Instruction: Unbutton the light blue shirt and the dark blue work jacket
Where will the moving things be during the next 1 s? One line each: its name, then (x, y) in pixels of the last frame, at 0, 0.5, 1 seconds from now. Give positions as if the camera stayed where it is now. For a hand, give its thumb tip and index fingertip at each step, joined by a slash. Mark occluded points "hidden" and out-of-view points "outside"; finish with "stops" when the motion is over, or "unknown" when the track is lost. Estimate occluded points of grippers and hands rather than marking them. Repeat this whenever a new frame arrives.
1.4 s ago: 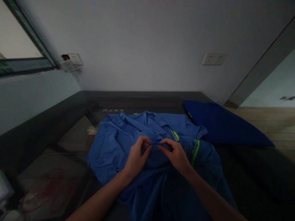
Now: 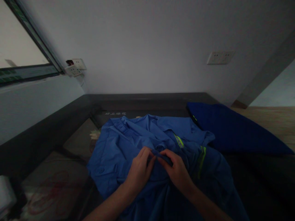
left hand: (153, 156)/(154, 159) (156, 156)/(155, 147) (149, 146)/(156, 153)

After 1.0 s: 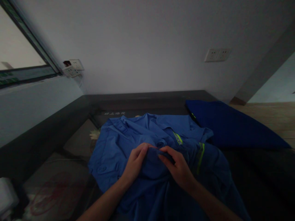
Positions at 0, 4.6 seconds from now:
light blue shirt: (154, 158) (94, 129)
left hand: (149, 144)/(156, 150) (95, 122)/(95, 121)
right hand: (159, 155)/(157, 155) (159, 166)/(152, 155)

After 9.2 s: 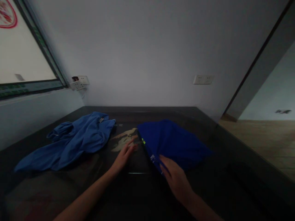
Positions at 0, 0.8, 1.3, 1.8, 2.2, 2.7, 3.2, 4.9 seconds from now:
dark blue work jacket: (171, 144) (150, 148) (150, 146) (160, 154) (162, 157) (162, 158) (147, 166) (147, 181)
left hand: (132, 146)/(134, 140) (132, 149)/(123, 133) (147, 185)/(162, 178) outside outside outside (149, 170)/(149, 159) unknown
right hand: (161, 166)/(156, 158) (148, 197)/(142, 177) (176, 144)/(171, 145) (181, 144)/(182, 142) (177, 149)/(175, 146) (179, 149)/(182, 147) (159, 175)/(152, 160) (229, 189)/(221, 180)

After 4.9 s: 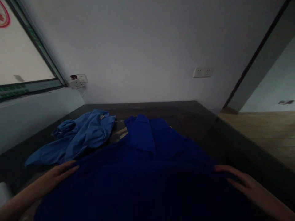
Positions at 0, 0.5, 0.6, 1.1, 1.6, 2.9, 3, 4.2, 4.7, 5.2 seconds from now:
dark blue work jacket: (147, 171) (155, 166) (155, 162) (155, 161) (156, 159) (155, 159) (153, 158) (143, 144) (148, 151) (155, 154)
right hand: (225, 175)/(217, 168) (169, 131)/(170, 126) (166, 132)/(167, 126) (179, 127)/(176, 125) (184, 125)/(185, 124) (154, 138)/(155, 131) (151, 141)/(153, 132) (138, 122)/(135, 123) (183, 110)/(177, 106) (191, 146)/(185, 138)

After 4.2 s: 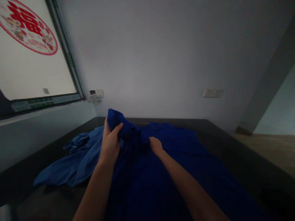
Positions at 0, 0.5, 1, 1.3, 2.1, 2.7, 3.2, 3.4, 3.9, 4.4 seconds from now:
dark blue work jacket: (161, 169) (168, 178) (176, 183) (175, 180) (162, 168) (174, 180) (175, 183) (179, 185) (177, 204) (177, 203)
left hand: (122, 123)/(114, 113) (133, 136)/(138, 130) (157, 169)/(156, 159) outside/(173, 200) unknown
right hand: (152, 141)/(148, 140) (202, 131)/(194, 126) (217, 175)/(208, 164) (209, 175)/(206, 181) (174, 143)/(173, 138) (186, 147)/(185, 142) (214, 167)/(214, 165) (219, 183)/(218, 186) (220, 209)/(227, 218) (215, 174)/(221, 181)

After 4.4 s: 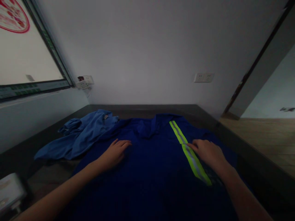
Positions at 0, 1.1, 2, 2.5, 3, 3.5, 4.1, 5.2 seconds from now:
dark blue work jacket: (154, 166) (159, 160) stops
left hand: (120, 154)/(132, 147) (178, 147)/(182, 145) (181, 146)/(180, 149) (179, 146)/(178, 149) (180, 145)/(179, 147) (179, 146)/(179, 148) (180, 147)/(182, 147) (160, 148)/(164, 146)
right hand: (188, 145)/(192, 150) (186, 143)/(185, 144) (183, 145)/(182, 146) (183, 144)/(184, 146) (183, 144)/(181, 145) (182, 145)/(180, 146) (183, 145)/(180, 145) (190, 144)/(190, 144)

